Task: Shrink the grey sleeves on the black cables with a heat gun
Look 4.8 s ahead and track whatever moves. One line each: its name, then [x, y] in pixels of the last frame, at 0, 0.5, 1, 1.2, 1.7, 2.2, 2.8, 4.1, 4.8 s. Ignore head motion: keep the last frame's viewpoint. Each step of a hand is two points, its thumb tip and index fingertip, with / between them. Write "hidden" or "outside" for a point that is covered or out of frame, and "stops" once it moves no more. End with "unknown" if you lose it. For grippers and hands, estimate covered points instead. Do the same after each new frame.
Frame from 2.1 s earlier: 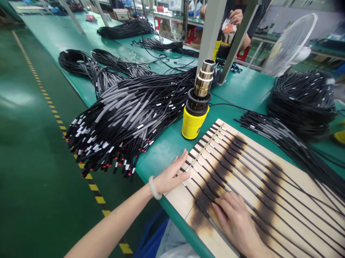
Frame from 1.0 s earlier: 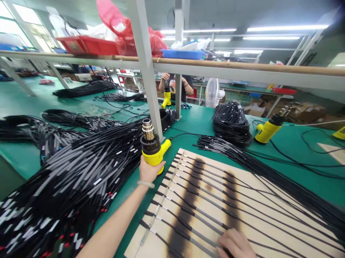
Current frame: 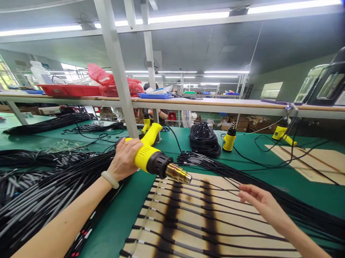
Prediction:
yellow and black heat gun: [148, 156] [179, 158] [199, 144] [198, 143] [195, 143] [199, 142] [191, 147] stops
left hand: [144, 158]/[144, 145] [177, 152]/[188, 151] [155, 178]/[153, 174] [158, 175]/[157, 171] [161, 176]/[162, 172] [161, 173]/[163, 172] [161, 176]/[161, 174] stops
right hand: [240, 192]/[237, 189] [172, 171]/[173, 156] [188, 158]/[197, 148] [187, 157]/[196, 147] [185, 158]/[193, 146] [189, 156]/[196, 144] [182, 162]/[189, 149] [181, 163]/[189, 148] [179, 164]/[187, 149]

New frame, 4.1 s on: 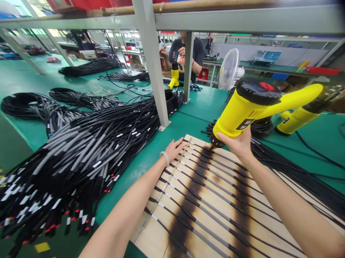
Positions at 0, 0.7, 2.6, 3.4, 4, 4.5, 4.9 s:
yellow and black heat gun: [241, 114] [240, 114] [233, 115] [239, 108] [247, 119] [246, 120] [244, 121]
right hand: [217, 135]/[237, 115] [214, 136]/[231, 117] [211, 133]/[220, 123] [220, 126]/[227, 120] [223, 135]/[232, 128] unknown

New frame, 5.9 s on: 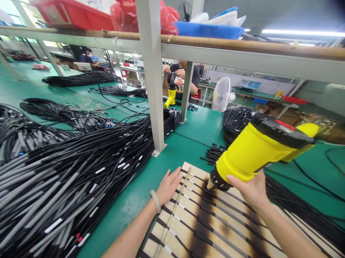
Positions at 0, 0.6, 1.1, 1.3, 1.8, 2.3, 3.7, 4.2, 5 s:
yellow and black heat gun: [251, 153] [250, 154] [249, 155] [249, 155] [256, 161] [259, 163] [242, 148] [248, 159] [267, 172]
right hand: [226, 173]/[231, 160] [223, 177]/[227, 164] [224, 181]/[238, 155] [225, 180]/[240, 153] [232, 187]/[246, 159] [233, 189]/[248, 163] [221, 172]/[238, 149] [224, 184]/[242, 155] [239, 202]/[253, 173]

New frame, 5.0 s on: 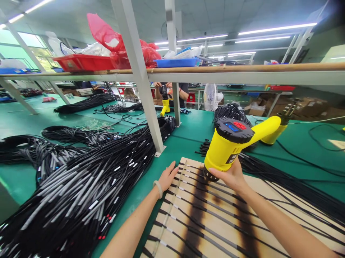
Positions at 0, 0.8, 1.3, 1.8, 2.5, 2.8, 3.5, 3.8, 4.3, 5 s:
yellow and black heat gun: [226, 148] [218, 146] [214, 144] [214, 145] [219, 149] [223, 150] [217, 148] [219, 148] [215, 149] [219, 150]
left hand: [178, 168]/[176, 162] [177, 177]/[177, 170] stops
right hand: [210, 169]/[220, 150] [203, 168]/[213, 148] [200, 166]/[211, 146] [200, 167]/[211, 145] [205, 170]/[216, 148] [208, 172]/[220, 150] [202, 170]/[214, 147] [203, 170]/[216, 147] [200, 170]/[212, 148] [205, 173]/[217, 151]

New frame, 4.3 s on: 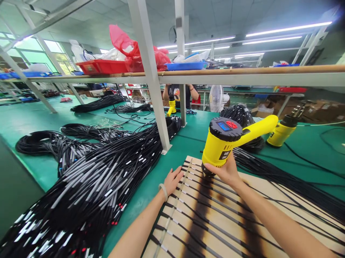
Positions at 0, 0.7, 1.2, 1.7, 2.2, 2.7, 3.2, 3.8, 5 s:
yellow and black heat gun: [220, 145] [224, 147] [232, 152] [224, 150] [222, 150] [222, 150] [227, 153] [234, 159] [223, 154]
left hand: [183, 172]/[184, 167] [183, 172]/[184, 167] [181, 177]/[183, 173] [181, 179]/[183, 173] [182, 179]/[183, 173] [182, 179]/[183, 173] [182, 179]/[183, 173] [182, 179]/[183, 173] [180, 188]/[181, 178]
right hand: [206, 165]/[218, 145] [210, 168]/[222, 148] [215, 174]/[227, 153] [208, 171]/[218, 152] [206, 171]/[218, 150] [206, 172]/[217, 151] [208, 174]/[220, 153] [215, 181]/[222, 163] [206, 175]/[215, 158]

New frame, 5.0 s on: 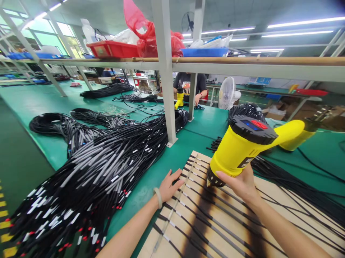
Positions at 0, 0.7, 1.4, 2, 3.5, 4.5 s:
yellow and black heat gun: [237, 150] [236, 149] [236, 152] [235, 147] [252, 171] [243, 164]
right hand: [216, 171]/[226, 154] [215, 169]/[224, 154] [215, 173]/[224, 156] [215, 166]/[226, 150] [225, 193]/[230, 174] [216, 188]/[223, 170]

